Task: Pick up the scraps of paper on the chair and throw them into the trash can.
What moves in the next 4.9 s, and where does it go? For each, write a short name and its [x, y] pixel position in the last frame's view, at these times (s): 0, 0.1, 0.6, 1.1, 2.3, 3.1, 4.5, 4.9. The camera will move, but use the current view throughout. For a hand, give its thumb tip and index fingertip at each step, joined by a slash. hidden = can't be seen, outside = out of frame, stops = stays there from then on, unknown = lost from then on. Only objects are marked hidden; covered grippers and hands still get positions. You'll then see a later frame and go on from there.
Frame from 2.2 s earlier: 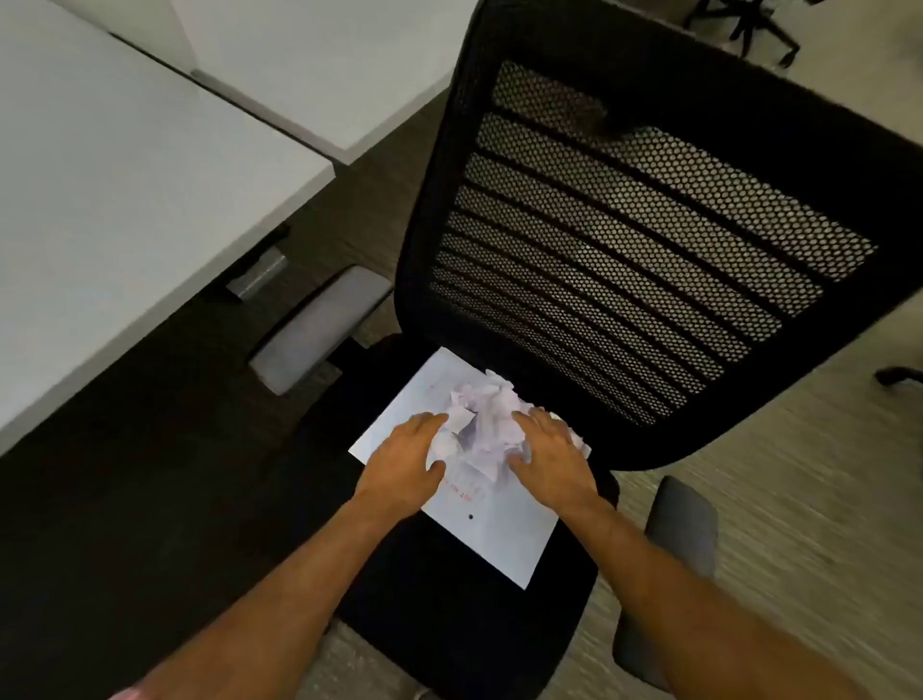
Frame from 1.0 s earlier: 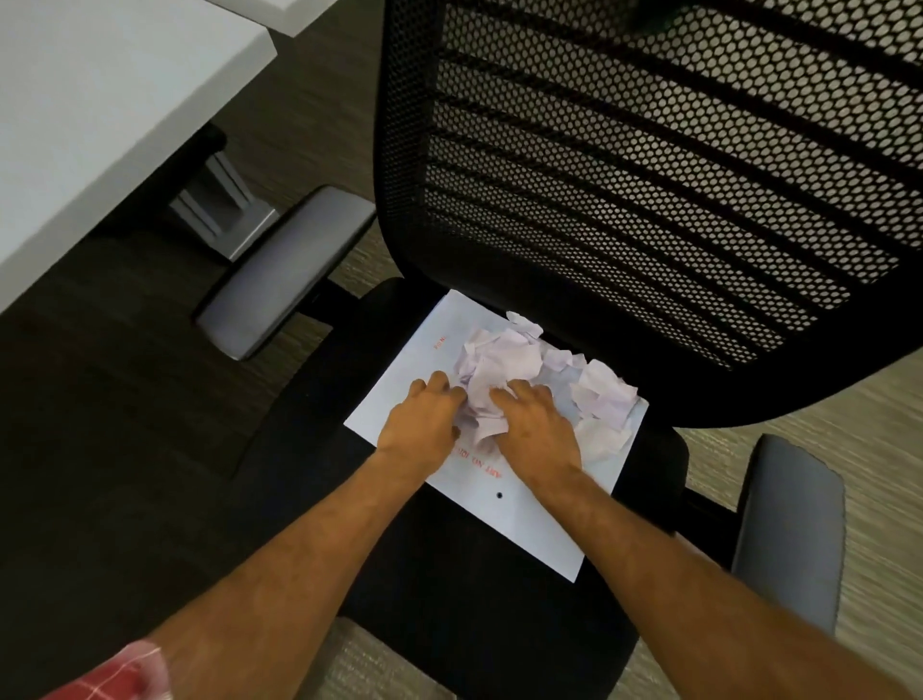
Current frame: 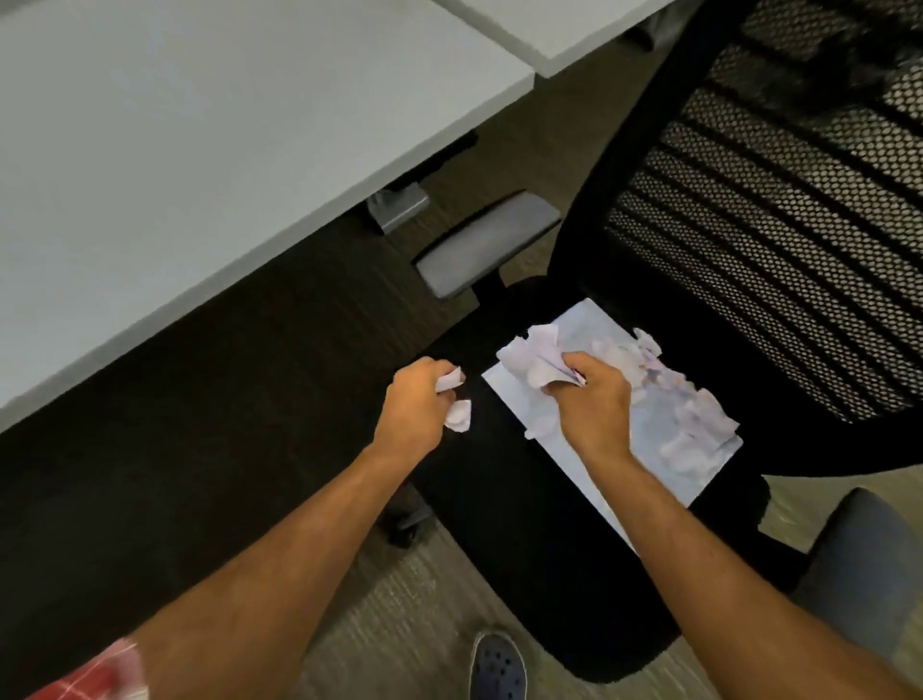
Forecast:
bunch of paper scraps: [454, 400] [398, 423] [104, 649] outside outside hidden hidden hidden
bunch of paper scraps: [539, 359] [475, 385] [123, 591] outside hidden hidden hidden hidden
bunch of paper scraps: hidden hidden hidden hidden hidden [586, 371] [626, 353] [614, 376]
bunch of paper scraps: [699, 433] [699, 433] [699, 433] [699, 433] [699, 433] [699, 433] [681, 437] [654, 447]
left hand: [444, 390]/[456, 378] [385, 416]/[399, 398] [84, 652]/[104, 621] outside outside [397, 451]/[400, 420] [600, 383]/[621, 353] [588, 397]/[596, 393]
right hand: [550, 382]/[555, 389] [487, 397]/[489, 402] [166, 587]/[155, 593] outside outside [494, 415]/[489, 402] [658, 465]/[694, 407] [656, 459]/[664, 429]

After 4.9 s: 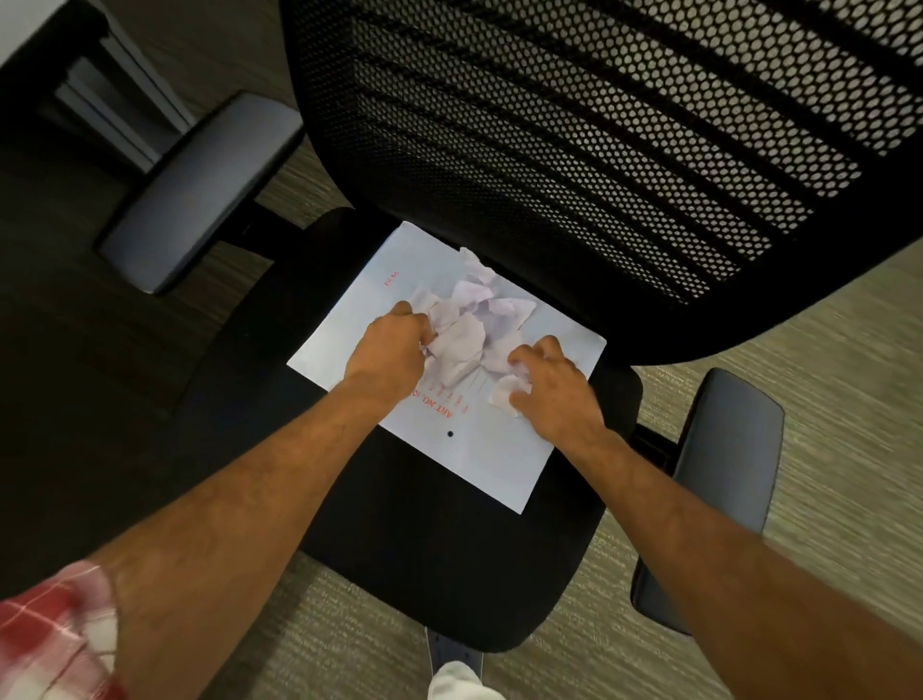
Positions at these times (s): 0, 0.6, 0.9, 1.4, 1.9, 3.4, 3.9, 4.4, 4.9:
bunch of paper scraps: [430, 320] [378, 353] [341, 360] [127, 501] outside outside hidden hidden hidden
bunch of paper scraps: [513, 378] [481, 374] [472, 378] [236, 505] outside outside hidden hidden hidden
left hand: [420, 350]/[425, 343] [372, 369]/[377, 363] [339, 384]/[341, 378] [152, 520]/[145, 518] outside outside outside [203, 503]/[198, 479] [396, 356]/[392, 318]
right hand: [514, 394]/[516, 357] [491, 376]/[492, 366] [484, 370]/[484, 376] [273, 478]/[279, 481] outside outside outside [280, 419]/[266, 402] [479, 311]/[472, 281]

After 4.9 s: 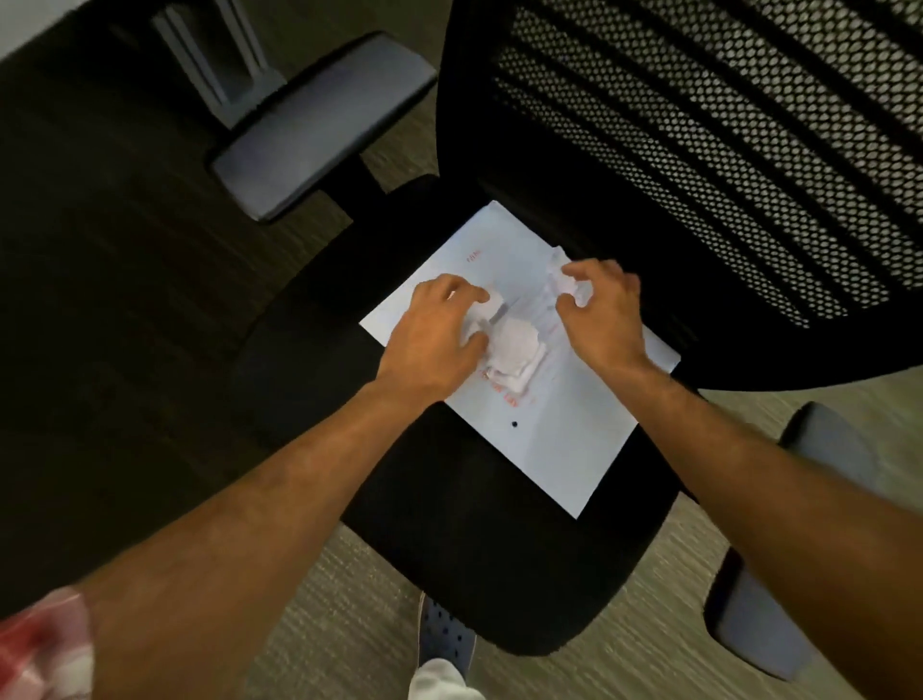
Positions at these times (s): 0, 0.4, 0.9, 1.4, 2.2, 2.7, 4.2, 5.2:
bunch of paper scraps: [508, 346] [520, 341] [527, 339] [511, 324] [422, 290] [305, 301] outside hidden
bunch of paper scraps: [571, 279] [557, 273] [575, 307] [559, 325] [542, 307] [454, 295] outside hidden
left hand: [481, 333]/[482, 294] [543, 358]/[508, 290] [509, 357]/[517, 310] [498, 338]/[501, 310] [422, 308]/[413, 272] [295, 328]/[284, 290] outside outside
right hand: [565, 303]/[564, 271] [558, 304]/[552, 253] [587, 305]/[574, 300] [538, 359]/[559, 321] [535, 316]/[540, 302] [435, 309]/[436, 294] outside outside

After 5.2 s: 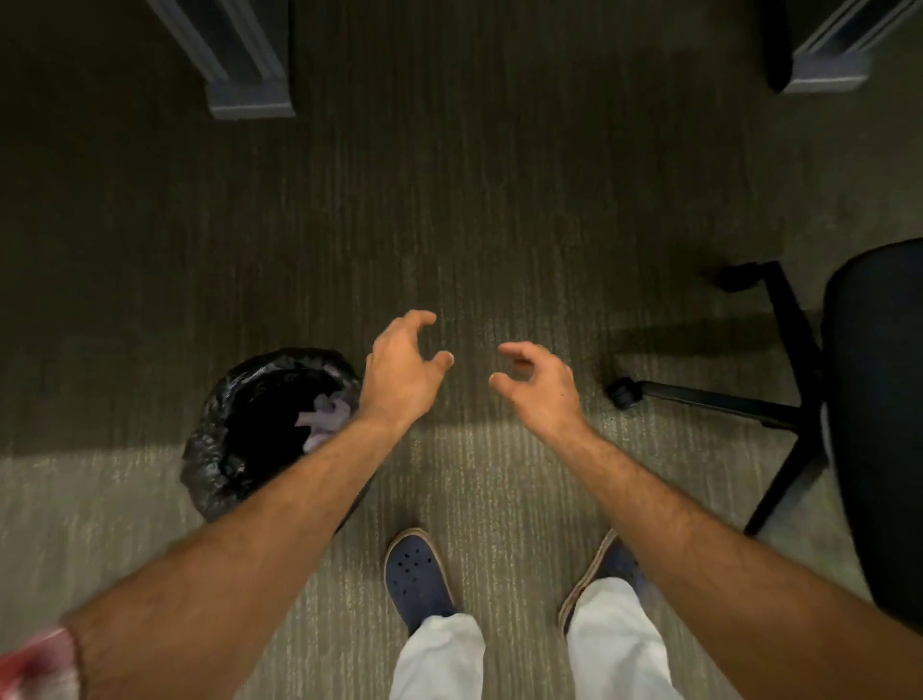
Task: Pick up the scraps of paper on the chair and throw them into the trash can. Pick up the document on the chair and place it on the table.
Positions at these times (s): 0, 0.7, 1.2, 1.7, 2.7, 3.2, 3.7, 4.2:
left hand: [450, 350]/[432, 314] outside outside outside unknown
right hand: [491, 377]/[496, 349] outside outside outside unknown

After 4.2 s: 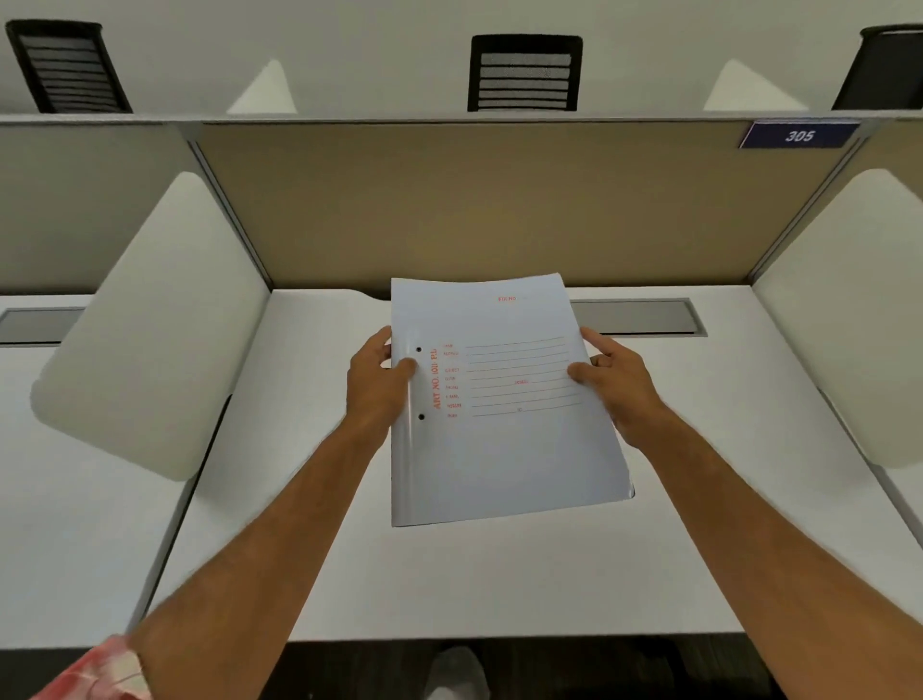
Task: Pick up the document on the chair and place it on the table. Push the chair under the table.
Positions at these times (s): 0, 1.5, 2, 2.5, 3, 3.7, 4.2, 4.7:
white document with red print: [499, 397] [471, 341] stops
left hand: [419, 350]/[404, 328] [436, 324]/[428, 312] [442, 338]/[425, 312] [486, 453]/[454, 399] outside/[545, 656] outside outside outside
right hand: [571, 369]/[580, 330] [511, 334]/[517, 321] [522, 332]/[529, 312] [594, 427]/[607, 379] [723, 670]/[727, 586] outside outside outside

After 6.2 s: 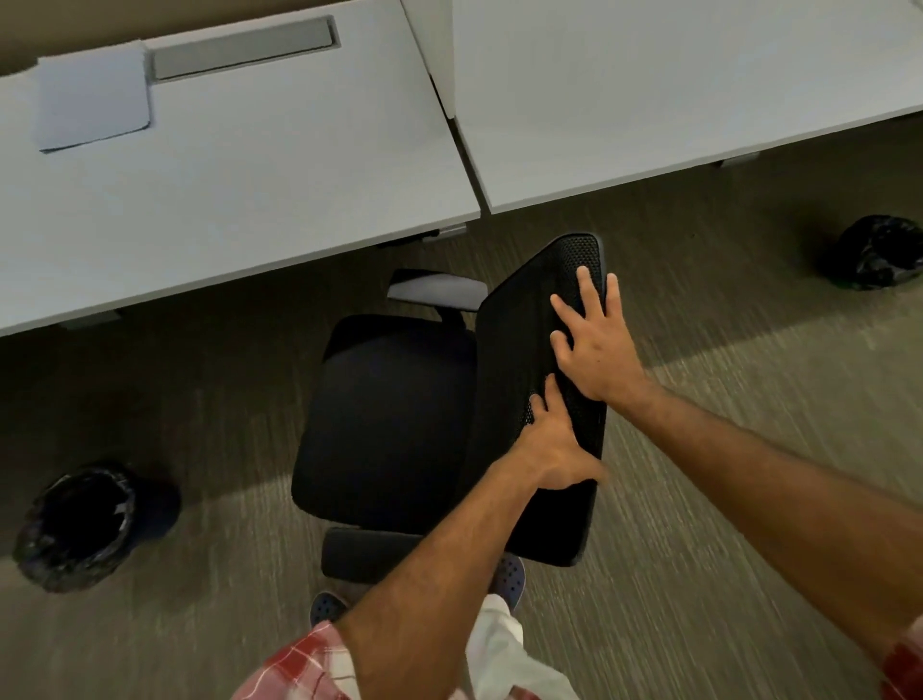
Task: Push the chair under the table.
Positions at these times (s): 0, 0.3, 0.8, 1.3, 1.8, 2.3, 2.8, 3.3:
black mesh office chair: [469, 411] [420, 397] [327, 408] [287, 424] [275, 397] [263, 365] [260, 346] [266, 346]
left hand: [608, 483]/[548, 376] [490, 507]/[460, 398] [226, 526]/[236, 496] outside outside [1, 363]/outside outside outside
right hand: [557, 333]/[561, 298] [474, 365]/[487, 334] [273, 486]/[318, 464] [213, 507]/[252, 436] [178, 454]/[220, 384] [161, 332]/[215, 302] [139, 265]/[201, 267] [142, 262]/[201, 261]

